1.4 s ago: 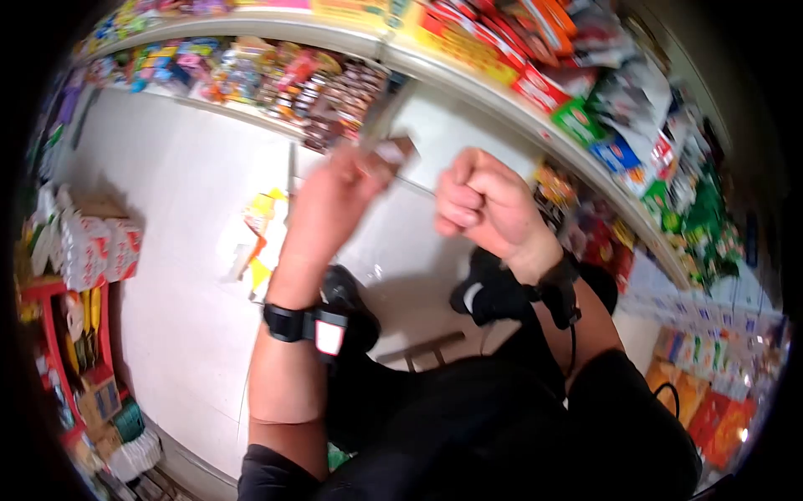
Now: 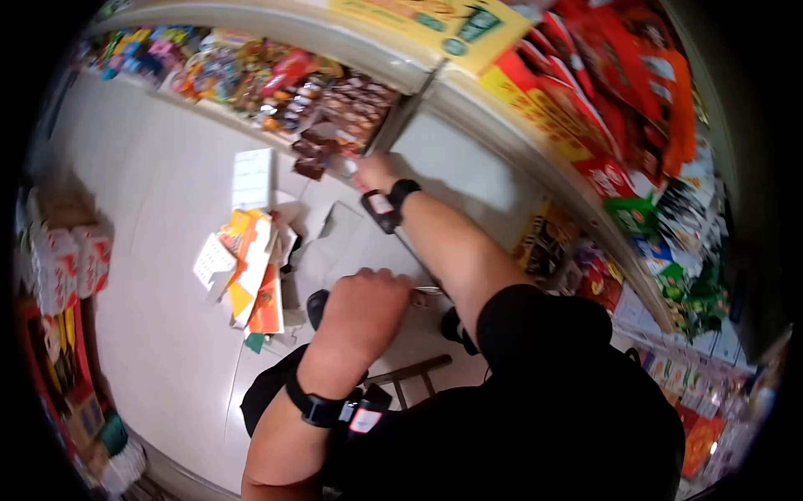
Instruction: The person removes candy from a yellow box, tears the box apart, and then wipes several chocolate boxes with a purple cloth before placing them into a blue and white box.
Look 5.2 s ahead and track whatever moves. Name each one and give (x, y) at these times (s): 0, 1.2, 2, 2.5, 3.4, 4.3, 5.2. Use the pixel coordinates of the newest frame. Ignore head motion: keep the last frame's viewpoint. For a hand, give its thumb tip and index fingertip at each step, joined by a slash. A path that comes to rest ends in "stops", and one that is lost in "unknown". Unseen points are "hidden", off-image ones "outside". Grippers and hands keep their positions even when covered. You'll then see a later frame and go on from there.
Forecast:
white display tray of chocolate boxes: (348, 120) (520, 220) (530, 220) stops
brown and orange chocolate box: (424, 297) (483, 313) (476, 318) (482, 322) (496, 321) (525, 327) (537, 348)
brown and teal chocolate box: hidden hidden hidden hidden hidden (545, 287) (548, 304)
left hand: (407, 296)/(400, 293) (464, 319)/(457, 308) (456, 320)/(449, 307) (463, 316)/(457, 312) (481, 330)/(471, 317) (506, 329)/(517, 314) (512, 346)/(541, 330)
right hand: (363, 168)/(367, 172) (513, 258)/(510, 254) (498, 282)/(500, 251) (509, 230)/(514, 197) (492, 341)/(490, 311) (551, 302)/(557, 281) (583, 352)/(561, 344)

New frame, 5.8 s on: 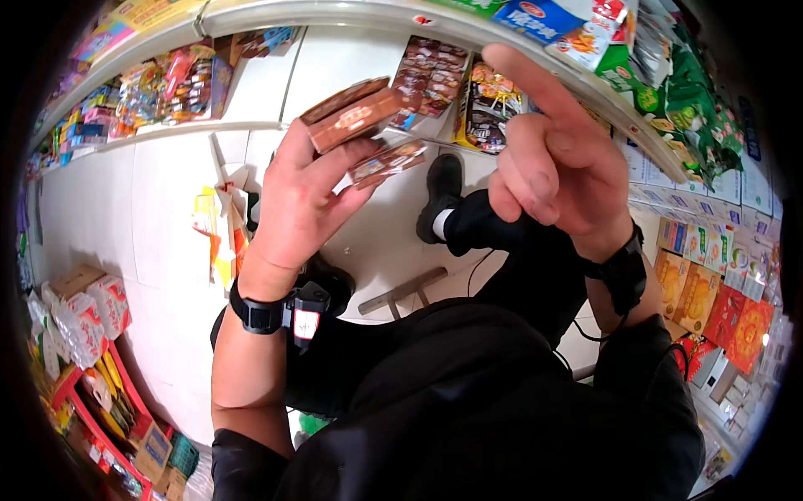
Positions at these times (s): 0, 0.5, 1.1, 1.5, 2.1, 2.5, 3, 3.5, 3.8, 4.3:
brown and orange chocolate box: (388, 163) (395, 160) (438, 252) (427, 294) (400, 279) (357, 308) (321, 387) (343, 455) (338, 465) (330, 475)
brown and teal chocolate box: (353, 116) (363, 121) (435, 208) (413, 253) (375, 239) (315, 275) (274, 385) (302, 477) (305, 485) (300, 481)
left hand: (364, 174)/(370, 141) (376, 175)/(387, 145) (429, 266)/(440, 237) (425, 300)/(430, 272) (395, 292)/(383, 270) (356, 324)/(337, 306) (329, 393)/(300, 379) (341, 465)/(317, 463) (338, 471)/(317, 469) (338, 475)/(316, 471)
right hand: (551, 129)/(483, 52) (553, 170)/(540, 170) (675, 239)/(672, 221) (631, 243)/(626, 249) (657, 219)/(647, 234) (570, 78)/(559, 95) (307, 396)/(303, 375) (353, 496)/(340, 480) outside/(356, 495) outside

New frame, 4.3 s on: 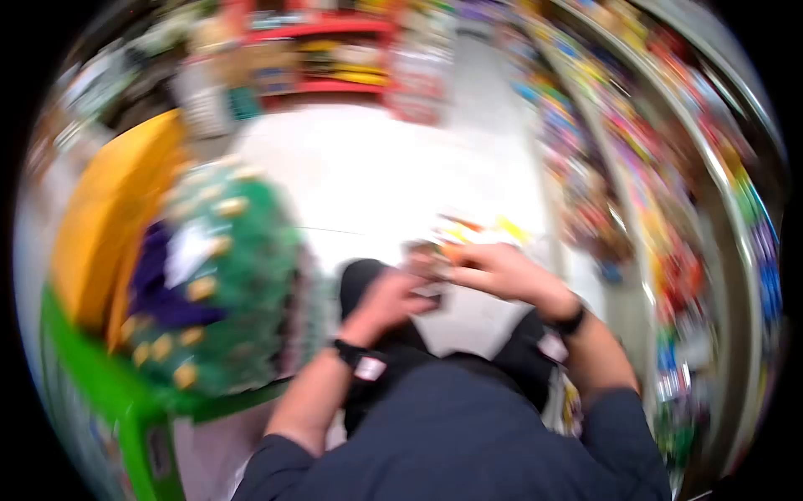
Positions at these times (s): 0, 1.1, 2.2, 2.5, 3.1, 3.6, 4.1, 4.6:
brown and orange chocolate box: (428, 293) (407, 299) (561, 350) (565, 356) (589, 339) (606, 326) (626, 284) (637, 279)
brown and teal chocolate box: (424, 258) (388, 263) (572, 314) (584, 308) (609, 319) (614, 293) (635, 257) (638, 264)
purple cloth: (163, 282) (221, 190) (589, 328) (595, 332) (611, 354) (636, 341) (635, 306) (634, 302)
left hand: (432, 301)/(437, 280) (404, 305)/(403, 276) (551, 349)/(563, 339) (557, 359)/(565, 345) (588, 364)/(593, 346) (601, 334)/(614, 317) (619, 293)/(630, 277) (630, 287)/(642, 277)
right hand: (451, 273)/(452, 271) (316, 97)/(282, 96) (605, 333)/(602, 315) (613, 344)/(614, 325) (612, 373)/(623, 363) (639, 349)/(647, 336) (639, 304)/(646, 296) (640, 294)/(649, 288)

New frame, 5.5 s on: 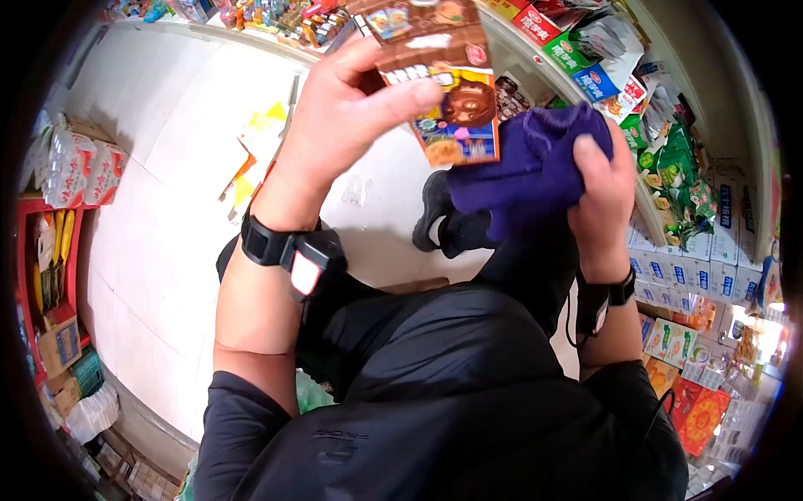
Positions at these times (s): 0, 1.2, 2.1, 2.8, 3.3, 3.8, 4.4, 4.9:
brown and orange chocolate box: (449, 100) (455, 201) (419, 86) stops
brown and teal chocolate box: (408, 18) (481, 136) hidden hidden hidden hidden hidden hidden
purple cloth: (533, 169) hidden (413, 131) (413, 131) (413, 131) (456, 210) (477, 102) (461, 135)
blue and brown chocolate box: hidden (509, 108) hidden (471, 125) (470, 149) (465, 118) (437, 107) (435, 115)
left hand: (439, 98)/(434, 53) (483, 166)/(482, 158) (454, 156)/(444, 144) (457, 168)/(451, 148) (472, 156)/(456, 120) (457, 97)/(468, 99) (444, 117)/(451, 76) (425, 126)/(438, 79)
right hand: (571, 132)/(560, 110) (498, 164)/(474, 149) (434, 75)/(433, 80) (478, 127)/(490, 115) (500, 133)/(492, 114) (472, 124)/(459, 112) (482, 100)/(477, 62) (467, 113)/(449, 86)

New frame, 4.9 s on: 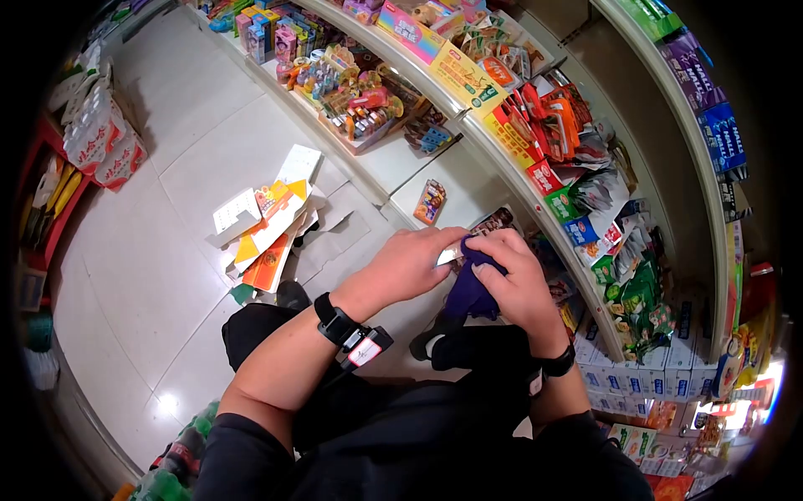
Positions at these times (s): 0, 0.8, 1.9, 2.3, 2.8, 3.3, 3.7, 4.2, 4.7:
purple cloth: (474, 282) (470, 292) (470, 289) (490, 294) (491, 300) (470, 292) (477, 278) (451, 319) (451, 286)
blue and brown chocolate box: (452, 253) (447, 251) (381, 231) (410, 198) (410, 198) (410, 198) (410, 198) (410, 198) hidden
brown, red and teal chocolate box: hidden hidden hidden (501, 265) (481, 260) (461, 261) (460, 255) (424, 218) (406, 199)
left hand: (445, 264)/(464, 229) (452, 265)/(470, 234) (392, 227)/(386, 216) (402, 192)/(390, 175) (474, 283)/(479, 258) (460, 277)/(470, 255) (456, 267)/(468, 242) (426, 215)/(426, 213) (399, 217)/(398, 211)
right hand: (482, 266)/(475, 241) (486, 266)/(479, 246) (484, 267)/(487, 260) (506, 269)/(503, 264) (500, 271)/(485, 260) (480, 278)/(485, 263) (496, 269)/(498, 252) (453, 287)/(459, 275) (462, 264)/(474, 252)

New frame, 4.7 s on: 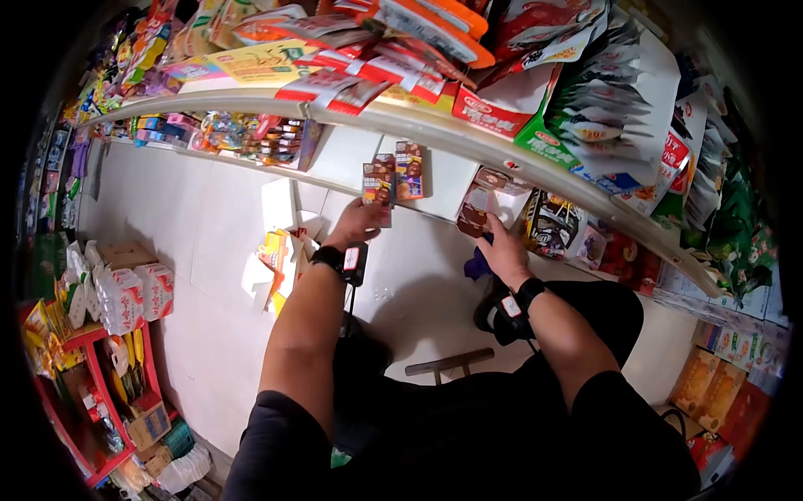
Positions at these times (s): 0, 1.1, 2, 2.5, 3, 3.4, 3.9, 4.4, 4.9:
purple cloth: (478, 263) (516, 246) (475, 244) (422, 372) (421, 381) (338, 399) (369, 386) (432, 346) (339, 406)
pink and brown chocolate box: hidden hidden (463, 205) (402, 319) (364, 311) (339, 330) (346, 333) (351, 323) (359, 316)
left hand: (383, 211)/(383, 202) (439, 303)/(435, 260) (339, 288)/(329, 257) (391, 342)/(386, 281) (362, 328)/(346, 305) (348, 339)/(330, 321) (352, 344)/(333, 329) (348, 337)/(328, 324) (339, 328)/(328, 319)
right hand: (477, 234)/(491, 209) (507, 223)/(518, 204) (463, 220)/(477, 190) (408, 343)/(391, 306) (433, 374)/(427, 333) (354, 400)/(321, 381) (385, 381)/(352, 359) (438, 335)/(420, 304) (359, 410)/(329, 405)

